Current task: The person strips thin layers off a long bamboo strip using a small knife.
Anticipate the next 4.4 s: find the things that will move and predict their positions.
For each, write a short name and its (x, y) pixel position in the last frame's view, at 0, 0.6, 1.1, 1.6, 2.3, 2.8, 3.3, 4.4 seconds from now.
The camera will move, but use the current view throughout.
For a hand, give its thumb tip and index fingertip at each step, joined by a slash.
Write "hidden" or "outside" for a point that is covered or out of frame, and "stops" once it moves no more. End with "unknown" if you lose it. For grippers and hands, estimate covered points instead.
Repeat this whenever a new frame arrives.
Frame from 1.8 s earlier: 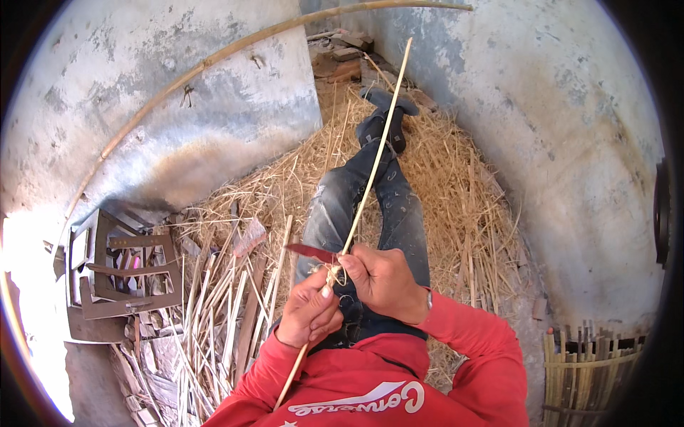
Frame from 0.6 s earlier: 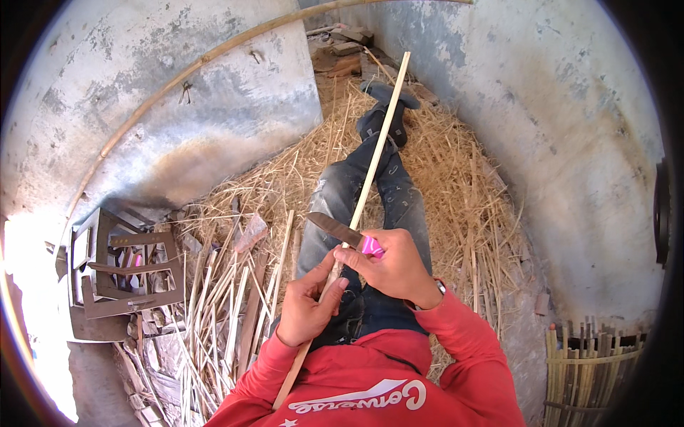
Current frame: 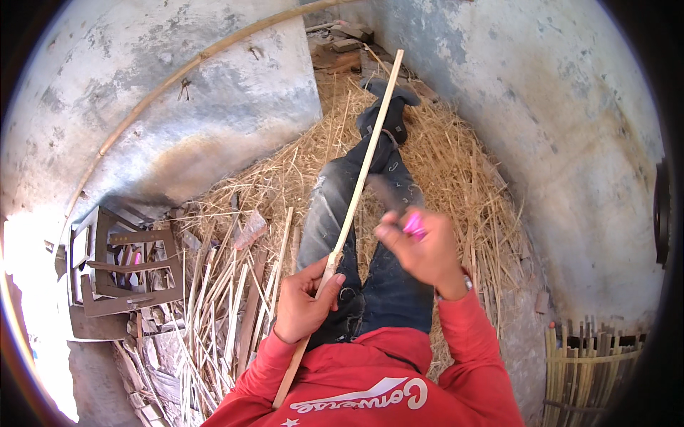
long thin bamboo strip: (345, 231) (354, 236) (333, 227) (353, 235) (359, 236) (360, 241) (381, 244) (297, 215)
small knife with pink handle: (403, 211) (356, 259) (431, 184) (363, 208) (359, 222) (348, 255) (376, 256) (397, 306)
left hand: (340, 280)/(334, 253) (340, 278)/(335, 260) (325, 278)/(324, 248) (340, 290)/(341, 264) (344, 287)/(345, 261) (348, 291)/(347, 265) (367, 294)/(364, 264) (308, 253)/(296, 233)
right hand: (382, 229)/(390, 223) (356, 266)/(362, 264) (420, 191)/(421, 200) (378, 206)/(388, 223) (367, 225)/(376, 242) (357, 257)/(362, 271) (386, 252)/(385, 287) (378, 295)/(382, 300)

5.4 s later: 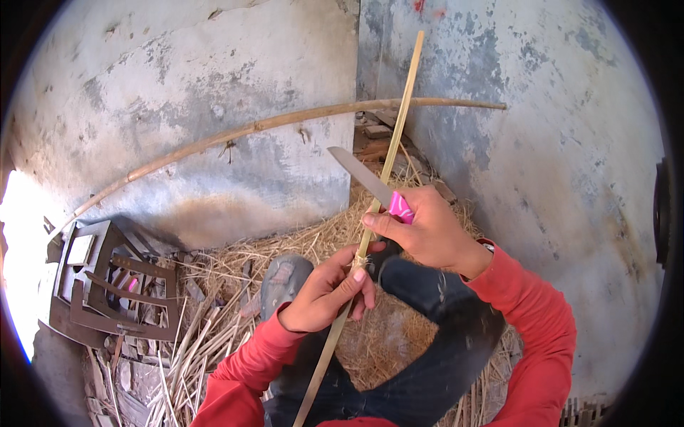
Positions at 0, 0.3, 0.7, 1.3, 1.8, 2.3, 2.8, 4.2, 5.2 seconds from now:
long thin bamboo strip: (368, 231) (368, 217) (404, 232) (396, 231) (388, 232) (376, 231) (391, 226) (386, 225) (372, 228)
small knife with pink handle: (387, 196) (392, 186) (429, 172) (413, 191) (410, 190) (374, 234) (413, 190) (380, 239) (409, 213)
left hand: (362, 272)/(377, 248) (360, 240)/(367, 220) (377, 269)/(389, 258) (370, 261)/(384, 253) (365, 258)/(381, 251) (357, 253)/(371, 246) (367, 252)/(387, 250) (363, 267)/(362, 257) (358, 258)/(357, 247)
right hand: (367, 219)/(371, 226) (390, 191)/(393, 208) (431, 172)/(433, 189) (419, 190)/(424, 207) (414, 193)/(418, 209) (382, 230)/(387, 244) (400, 199)/(400, 210) (388, 233)/(392, 252) (395, 231)/(398, 227)

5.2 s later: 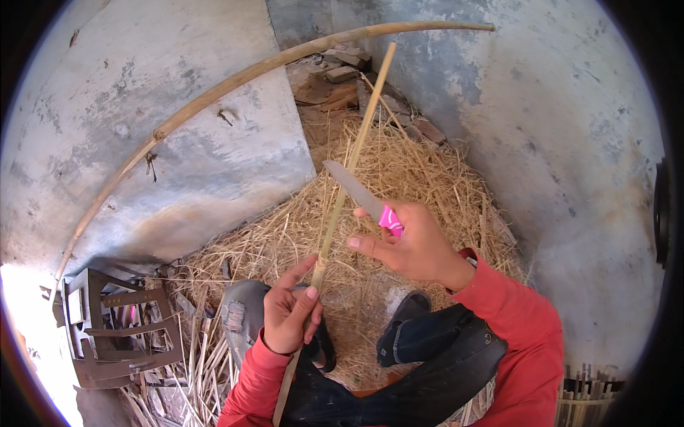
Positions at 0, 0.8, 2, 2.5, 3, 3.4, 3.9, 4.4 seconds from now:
long thin bamboo strip: (329, 234) (348, 246) (328, 253) (342, 254) (377, 245) (337, 257) (322, 260) (324, 262)
small knife with pink handle: (379, 210) (376, 205) (339, 268) (429, 140) (416, 162) (361, 224) (335, 266) (328, 280)
left hand: (313, 287)/(314, 263) (328, 294)/(345, 268) (307, 285)/(316, 309) (313, 292)/(321, 315) (347, 301)/(365, 309) (322, 285)/(336, 260) (306, 284)/(324, 259) (304, 288)/(323, 270)
right hand: (358, 247)/(365, 231) (362, 221)/(371, 233) (342, 263)/(364, 263) (422, 147)/(430, 172) (392, 184)/(401, 204) (355, 245)/(372, 248) (336, 278)/(354, 270) (328, 285)/(343, 271)

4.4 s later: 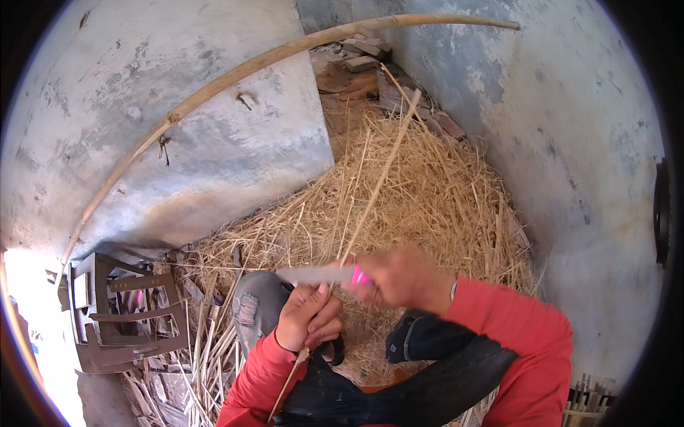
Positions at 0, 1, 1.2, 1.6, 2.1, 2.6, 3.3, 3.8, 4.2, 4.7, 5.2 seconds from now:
long thin bamboo strip: (345, 256) (376, 262) (372, 257) (376, 263) (350, 267) (358, 272) (367, 275) (355, 273) (356, 270) (358, 273) (352, 271)
small knife with pink handle: (348, 275) (483, 136) (485, 137) (432, 171) (357, 287) (454, 138) (445, 148) (402, 196) (376, 218) (405, 186) (386, 213)
left hand: (323, 283)/(344, 265) (341, 301)/(364, 281) (344, 292)/(365, 270) (357, 290)/(371, 269) (337, 284)/(349, 255) (341, 297)/(355, 266) (352, 301)/(363, 268) (343, 300)/(353, 266) (343, 294)/(357, 263) (343, 292)/(366, 270) (336, 288)/(357, 265)
right hand: (350, 281)/(363, 266) (481, 134)/(477, 158) (476, 138)/(460, 155) (411, 187)/(412, 205) (358, 294)/(381, 287) (455, 146)/(456, 162) (454, 155)/(452, 177) (410, 199)/(412, 218) (389, 218)/(389, 236) (409, 189)/(405, 200) (383, 220)/(382, 239)

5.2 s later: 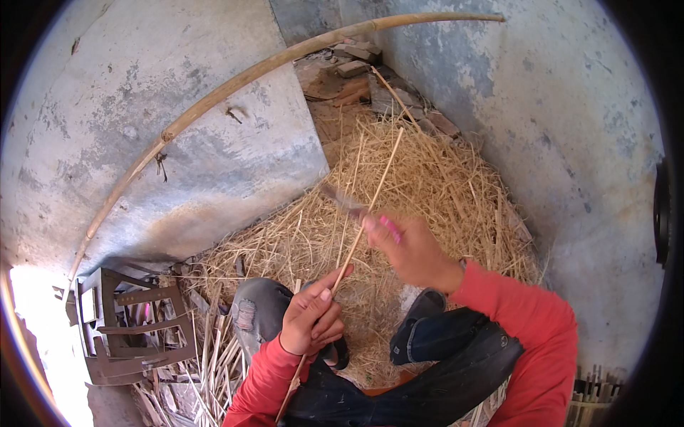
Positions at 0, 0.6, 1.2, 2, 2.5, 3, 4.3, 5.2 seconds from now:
long thin bamboo strip: (341, 275) (411, 231) (360, 245) (365, 250) (377, 253) (377, 256) (377, 250) (356, 251)
small knife with pink handle: (370, 217) (482, 126) (387, 209) (413, 165) (453, 120) (462, 129) (449, 128) (394, 170)
left hand: (325, 292)/(347, 269) (355, 321)/(366, 294) (346, 304)/(344, 282) (347, 304)/(347, 281) (353, 309)/(355, 286) (352, 313)/(353, 293) (351, 307)/(352, 285) (342, 302)/(342, 280)
right hand: (365, 224)/(368, 243) (469, 125)/(462, 146) (402, 201)/(418, 219) (420, 171)/(433, 194) (456, 123)/(459, 147) (461, 134)/(469, 162) (445, 139)/(458, 168) (390, 188)/(403, 206)

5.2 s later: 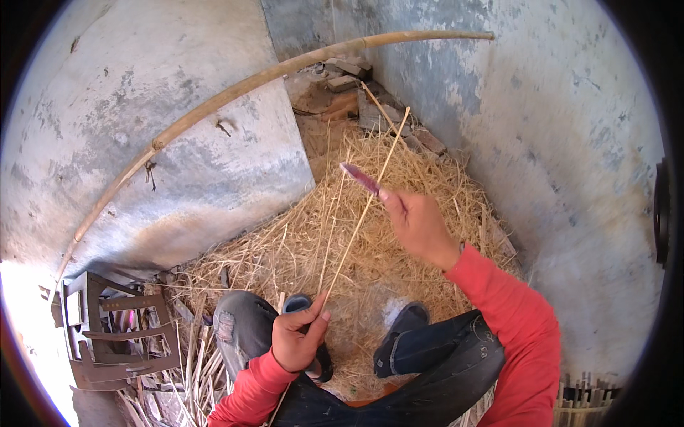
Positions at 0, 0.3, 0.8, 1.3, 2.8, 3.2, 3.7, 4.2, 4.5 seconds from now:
long thin bamboo strip: (339, 267) (318, 267) (334, 289) (330, 284) (356, 272) (344, 274) (350, 270) (341, 270) (345, 267)
small knife with pink handle: (377, 189) (322, 290) (292, 360) (266, 417) (393, 208) (357, 249) (341, 267) (345, 269) (393, 222)
left hand: (325, 316)/(325, 294) (309, 301)/(318, 287) (331, 302)/(340, 289) (323, 303)/(334, 285) (333, 314)/(349, 302) (326, 312)/(341, 302) (330, 312)/(344, 297) (321, 307)/(337, 293) (321, 313)/(333, 292)
right hand: (373, 207)/(386, 224) (327, 306)/(345, 314) outside (277, 420)/(284, 409) (401, 228)/(394, 203) (375, 264)/(361, 239) (364, 285)/(347, 263) (363, 281)/(350, 248) (405, 231)/(395, 200)

